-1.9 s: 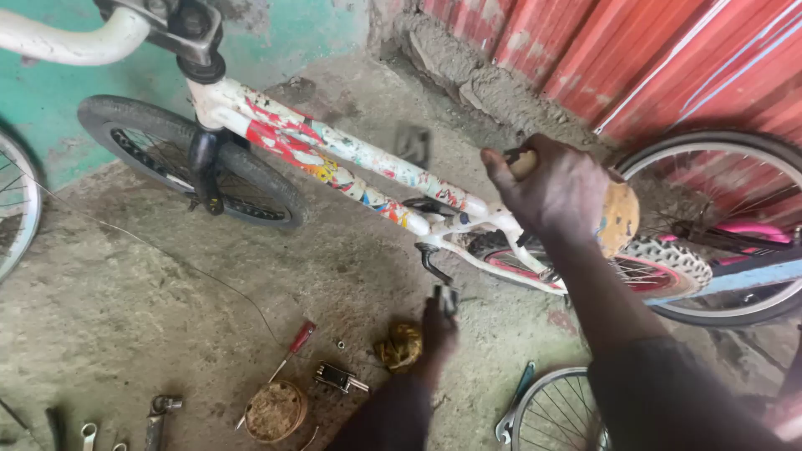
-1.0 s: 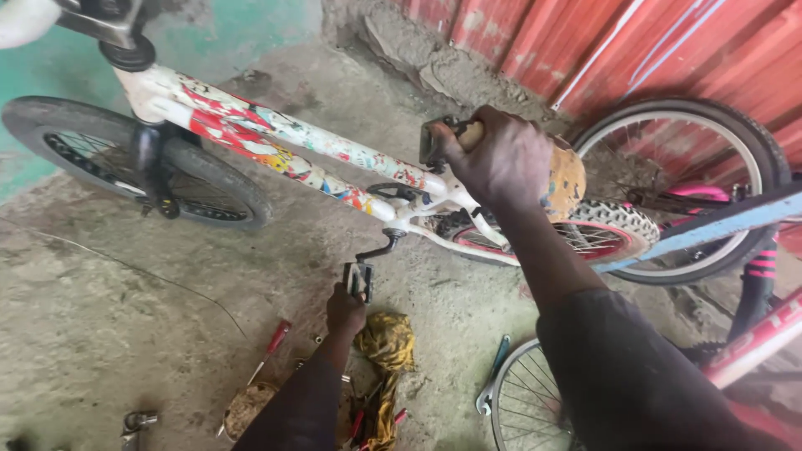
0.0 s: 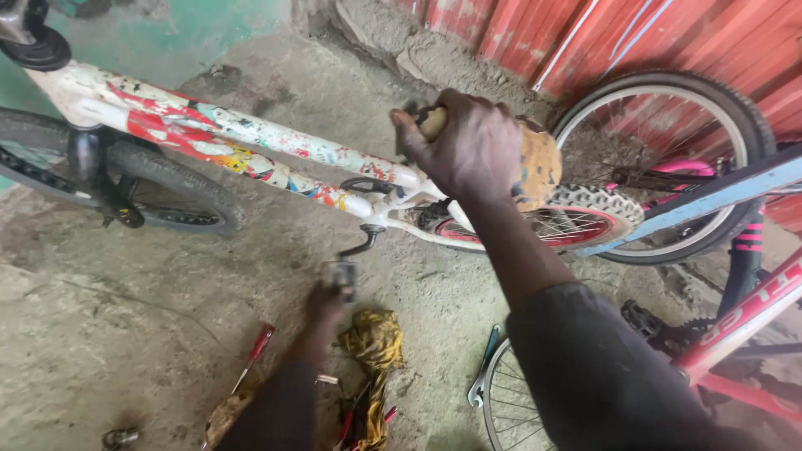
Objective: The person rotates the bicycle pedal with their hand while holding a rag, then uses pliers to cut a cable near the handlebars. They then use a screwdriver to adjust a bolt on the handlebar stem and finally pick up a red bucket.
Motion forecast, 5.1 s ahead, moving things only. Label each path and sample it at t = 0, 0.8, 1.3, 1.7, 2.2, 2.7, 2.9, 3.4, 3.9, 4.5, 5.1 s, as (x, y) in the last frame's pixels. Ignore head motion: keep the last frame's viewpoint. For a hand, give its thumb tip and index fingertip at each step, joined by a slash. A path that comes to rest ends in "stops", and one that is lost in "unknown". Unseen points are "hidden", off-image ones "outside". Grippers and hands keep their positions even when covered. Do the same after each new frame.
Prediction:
left hand: (365, 279)/(344, 275) (379, 294)/(368, 294) (403, 266)/(399, 266) (365, 281)/(349, 274) (352, 279)/(353, 275) (419, 284)/(407, 278) (429, 284)/(421, 290) (435, 278)/(418, 281) (319, 277)/(300, 271) (386, 279)/(395, 281) (440, 294)/(427, 287)
right hand: (398, 115)/(442, 124) (400, 109)/(444, 126) (394, 119)/(439, 127) (396, 132)/(436, 135) (395, 111)/(437, 134) (403, 126)/(445, 136) (402, 119)/(444, 128) (380, 112)/(420, 125) (389, 113)/(430, 123) (400, 115)/(439, 122) (381, 124)/(421, 129)

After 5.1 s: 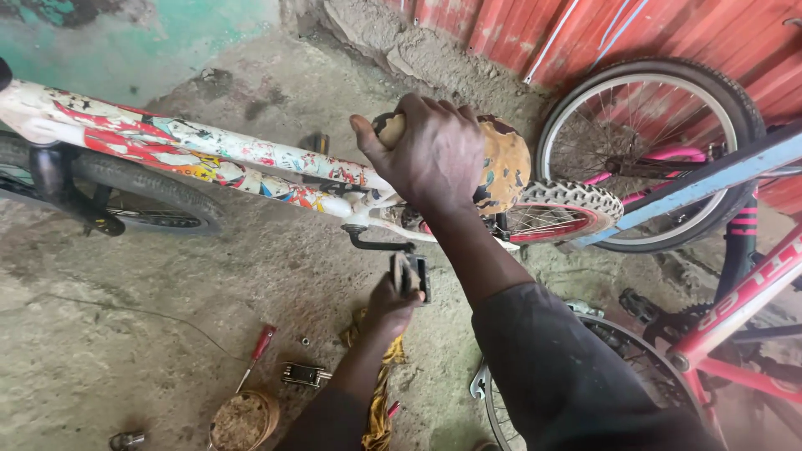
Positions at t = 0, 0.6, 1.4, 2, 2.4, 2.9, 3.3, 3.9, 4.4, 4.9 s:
left hand: (428, 291)/(415, 284) (339, 275)/(332, 276) (294, 279)/(276, 266) (421, 291)/(412, 289) (325, 293)/(319, 294) (417, 279)/(408, 287) (293, 284)/(284, 275) (384, 291)/(374, 282) (359, 279)/(349, 274) (372, 280)/(366, 274)
right hand: (359, 121)/(401, 125) (359, 117)/(404, 121) (359, 100)/(404, 108) (366, 99)/(411, 107) (347, 121)/(395, 123) (346, 108)/(395, 120) (364, 112)/(405, 122) (363, 98)/(408, 123) (346, 109)/(391, 118) (343, 121)/(391, 125)

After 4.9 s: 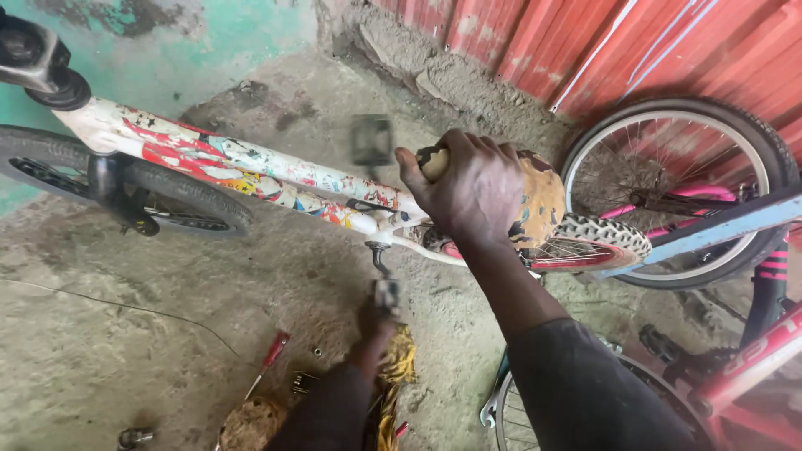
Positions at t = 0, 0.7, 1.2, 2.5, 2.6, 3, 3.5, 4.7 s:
left hand: (401, 300)/(396, 293) (428, 304)/(415, 309) (379, 292)/(372, 297) (455, 311)/(439, 307) (445, 314)/(435, 314) (322, 298)/(308, 298) (374, 296)/(368, 308) (365, 321)/(342, 320)
right hand: (400, 155)/(443, 160) (415, 149)/(452, 155) (414, 150)/(450, 156) (418, 159)/(457, 167) (418, 162)/(459, 167) (419, 147)/(456, 154) (415, 151)/(451, 158) (417, 128)/(451, 144)

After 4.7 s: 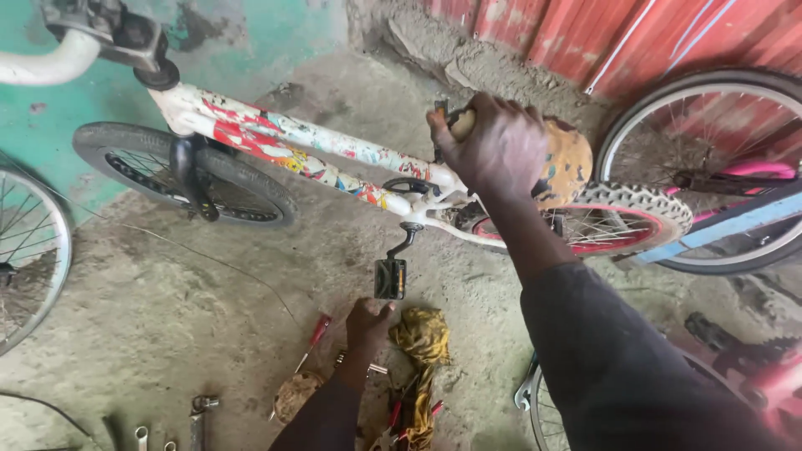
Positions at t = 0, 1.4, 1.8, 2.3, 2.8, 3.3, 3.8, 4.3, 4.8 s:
white child's bicycle with stickers: (357, 169) (373, 167) (368, 164) (368, 167) (360, 170) (373, 167) (364, 172) (376, 170) (357, 173)
left hand: (392, 301)/(369, 301) (358, 274)/(343, 271) (473, 287)/(462, 300) (351, 269)/(338, 272) (431, 296)/(419, 300) (368, 263)/(357, 263) (474, 282)/(458, 287) (362, 265)/(346, 265) (427, 315)/(422, 313)
right hand: (437, 106)/(470, 122) (457, 136)/(479, 122) (455, 122)/(477, 115) (449, 125)/(475, 119) (449, 127)/(479, 123) (446, 124)/(478, 122) (443, 128)/(480, 125) (438, 121)/(478, 125) (431, 128)/(473, 134)

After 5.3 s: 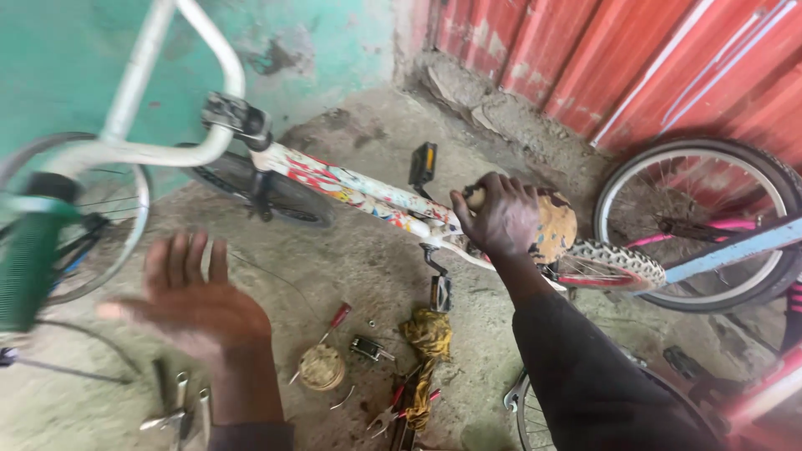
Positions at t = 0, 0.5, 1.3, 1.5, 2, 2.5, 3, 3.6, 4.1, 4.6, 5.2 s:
white child's bicycle with stickers: (391, 207) (375, 224) (312, 234) (330, 233) (351, 222) (343, 228) (338, 231) (385, 233) (386, 237) (382, 235) (374, 230)
left hand: (106, 322)/(162, 241) (192, 245)/(151, 199) (213, 243)/(194, 234) (206, 229)/(222, 234) (222, 211)/(218, 210) (193, 260)/(161, 258) (194, 279)/(173, 295) (179, 277)/(166, 278) (210, 240)/(180, 271) (220, 280)/(191, 295) (195, 262)/(215, 273)
right hand: (454, 193)/(481, 194) (449, 219)/(467, 209) (435, 246)/(448, 225) (437, 252)/(454, 235) (425, 265)/(442, 227) (422, 265)/(434, 239) (396, 298)/(401, 273) (410, 296)/(418, 283) (390, 308)/(398, 291) (400, 304)/(404, 289) (415, 296)/(423, 279)

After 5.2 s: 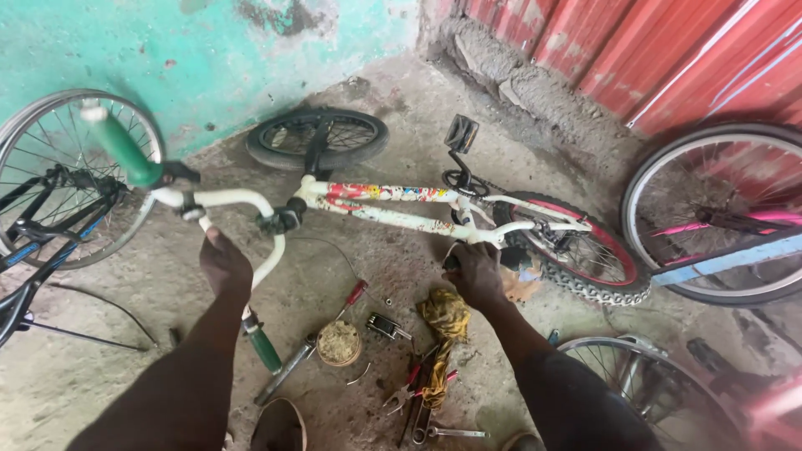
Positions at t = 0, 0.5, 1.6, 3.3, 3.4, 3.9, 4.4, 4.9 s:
white child's bicycle with stickers: (407, 208) (413, 206) (381, 216) stops
round tan grease tub: (338, 343) (338, 343) (348, 335) (403, 287) stops
red-handled pliers: (405, 391) (405, 391) (405, 391) (405, 391) (405, 391) (376, 420) (407, 236) (378, 277)
small curved metal cable guide: (360, 375) (360, 375) (360, 375) (354, 376) (357, 364) (373, 283) (360, 261) (339, 224)
left hand: (212, 235)/(232, 246) (244, 238)/(239, 251) (356, 349)/(328, 311) (338, 391)/(333, 384) (346, 390)/(340, 391) (352, 298)/(359, 304) (317, 243)/(320, 249) (284, 244)/(296, 249)
right hand: (445, 278)/(453, 260) (451, 270)/(461, 255) (424, 293)/(444, 266) (403, 379)/(419, 376) (390, 394)/(406, 376) (384, 416)/(386, 400) (387, 279)/(376, 259) (364, 328)/(359, 332)

